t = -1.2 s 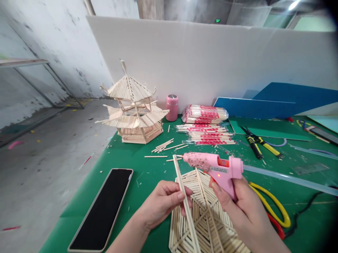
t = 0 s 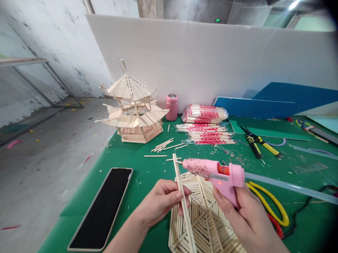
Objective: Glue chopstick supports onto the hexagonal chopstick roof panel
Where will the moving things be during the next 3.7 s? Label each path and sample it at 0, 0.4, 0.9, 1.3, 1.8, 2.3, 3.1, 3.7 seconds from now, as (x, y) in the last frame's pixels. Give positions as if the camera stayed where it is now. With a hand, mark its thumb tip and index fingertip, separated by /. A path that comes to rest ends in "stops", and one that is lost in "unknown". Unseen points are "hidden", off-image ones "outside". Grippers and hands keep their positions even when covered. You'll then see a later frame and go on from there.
pink hot glue gun: (220, 175) (221, 180) (223, 188) (223, 180) (223, 189) (225, 195) (229, 205) (239, 223)
left hand: (185, 194)/(191, 195) (183, 193)/(189, 193) (183, 190)/(189, 191) (184, 192)/(191, 194) (181, 190)/(188, 191) (180, 187)/(185, 197) (180, 185)/(186, 184) (178, 182)/(183, 183)
right hand: (218, 196)/(212, 172) (219, 200)/(211, 176) (223, 214)/(216, 185) (222, 202)/(215, 178) (223, 214)/(216, 188) (226, 223)/(221, 192) (232, 232)/(223, 204) (237, 244)/(219, 217)

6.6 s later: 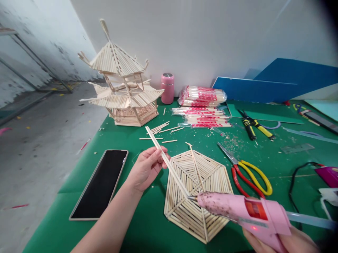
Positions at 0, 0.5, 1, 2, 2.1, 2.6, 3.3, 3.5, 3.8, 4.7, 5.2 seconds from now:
single wooden chopstick: (199, 177) (199, 177) (199, 177) (201, 177) (198, 177) (202, 159) (179, 157) (174, 158) (173, 158) (170, 158) (169, 162)
left hand: (162, 151)/(166, 152) (162, 150)/(166, 151) (163, 151)/(168, 152) (164, 149)/(168, 149) (165, 149)/(169, 150) (169, 154)/(173, 154) (169, 154)/(174, 153) (169, 153)/(174, 152) (169, 154)/(174, 154) stops

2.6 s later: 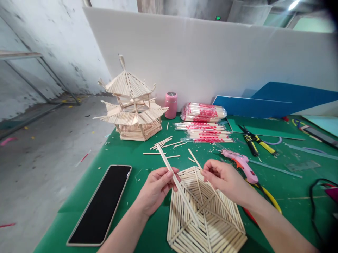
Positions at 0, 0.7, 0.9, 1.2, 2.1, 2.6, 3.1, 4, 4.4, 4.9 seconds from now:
bundle of wooden chopsticks: (177, 183) (178, 184) (176, 183) (176, 183) (176, 183) (177, 184) (177, 183) (179, 185) (167, 167) (184, 145)
single wooden chopstick: (209, 183) (188, 180) (184, 181) (182, 181) (179, 180) (178, 184) (180, 184) (182, 187) hidden hidden
left hand: (175, 172)/(179, 172) (175, 172)/(179, 171) (175, 171)/(179, 170) (175, 172)/(179, 173) (175, 172)/(178, 172) (176, 174)/(180, 171) (177, 176)/(181, 175) (177, 176)/(180, 175) (170, 165)/(172, 164) (187, 149)/(187, 153)
right hand: (203, 172)/(205, 178) (179, 162)/(181, 161) (175, 163)/(177, 162) (174, 166)/(175, 164) (173, 166)/(173, 165) (172, 167)/(172, 167) (174, 166)/(173, 168) (173, 167)/(174, 170) (198, 159)/(196, 159) (214, 163)/(211, 162)

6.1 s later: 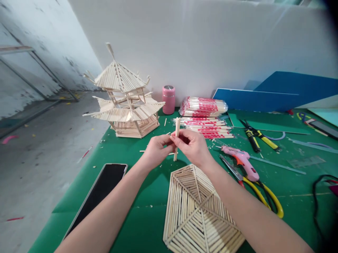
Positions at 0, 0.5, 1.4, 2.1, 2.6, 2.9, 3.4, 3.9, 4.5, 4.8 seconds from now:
bundle of wooden chopsticks: (176, 140) (178, 139) (187, 150) (202, 154) (202, 162) (201, 163) (200, 164) (199, 166) (198, 165) (197, 164)
left hand: (176, 144)/(180, 146) (180, 146)/(181, 148) (189, 161)/(193, 169) (196, 184)/(191, 167) (200, 199)/(208, 186) (200, 203)/(209, 194) (201, 204)/(210, 196) (206, 215)/(212, 195) (205, 220)/(209, 193) (203, 211)/(209, 194)
right hand: (174, 138)/(171, 138) (176, 137)/(172, 140) (185, 127)/(187, 133) (203, 139)/(202, 144) (200, 144)/(198, 151) (198, 145)/(198, 153) (197, 146)/(196, 154) (194, 146)/(194, 155) (194, 145)/(193, 155) (193, 149)/(192, 159)

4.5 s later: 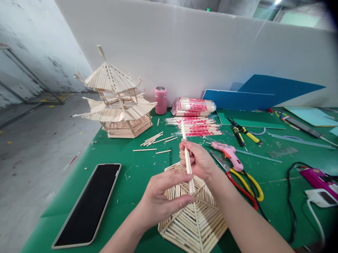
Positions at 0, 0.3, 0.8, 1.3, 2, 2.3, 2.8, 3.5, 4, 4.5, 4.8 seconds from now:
bundle of wooden chopsticks: (187, 157) (186, 156) (187, 157) (188, 156) (187, 154) (187, 145) (181, 144) (185, 149) (180, 172) (170, 181) (167, 180)
left hand: (194, 203)/(195, 179) (192, 196)/(196, 180) (192, 197)/(196, 181) (193, 200)/(198, 185) (190, 197)/(195, 185) (184, 188)/(183, 160) (184, 177)/(188, 177) (192, 189)/(193, 180) (172, 149)/(179, 151) (165, 156)/(169, 158) (161, 155)/(163, 158)
right hand: (183, 140)/(183, 149) (182, 143)/(182, 153) (185, 144)/(182, 153) (184, 145)/(184, 155) (184, 145)/(183, 155) (184, 143)/(185, 154) (175, 155)/(182, 165) (183, 148)/(190, 162) (170, 163)/(179, 175) (184, 175)/(183, 172) (184, 217)/(183, 170)

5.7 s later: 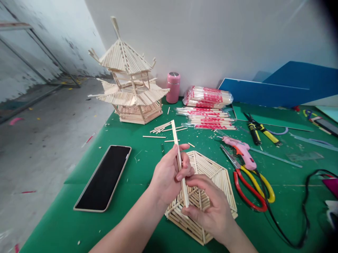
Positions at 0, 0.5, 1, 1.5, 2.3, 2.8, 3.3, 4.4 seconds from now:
bundle of wooden chopsticks: (180, 163) (181, 165) (181, 166) (181, 161) (200, 152) (202, 155) (201, 155) (214, 156)
left hand: (178, 145)/(189, 147) (183, 152)/(192, 154) (180, 152)/(191, 156) (180, 149)/(190, 153) (195, 167)/(200, 166) (195, 170)/(198, 175) (195, 171)/(195, 179) (201, 199)/(205, 181)
right hand: (184, 211)/(186, 186) (179, 212)/(183, 190) (180, 211)/(183, 191) (181, 208)/(183, 187) (214, 143)/(210, 143) (218, 150)/(214, 147) (216, 150)/(212, 147) (224, 119)/(219, 126)

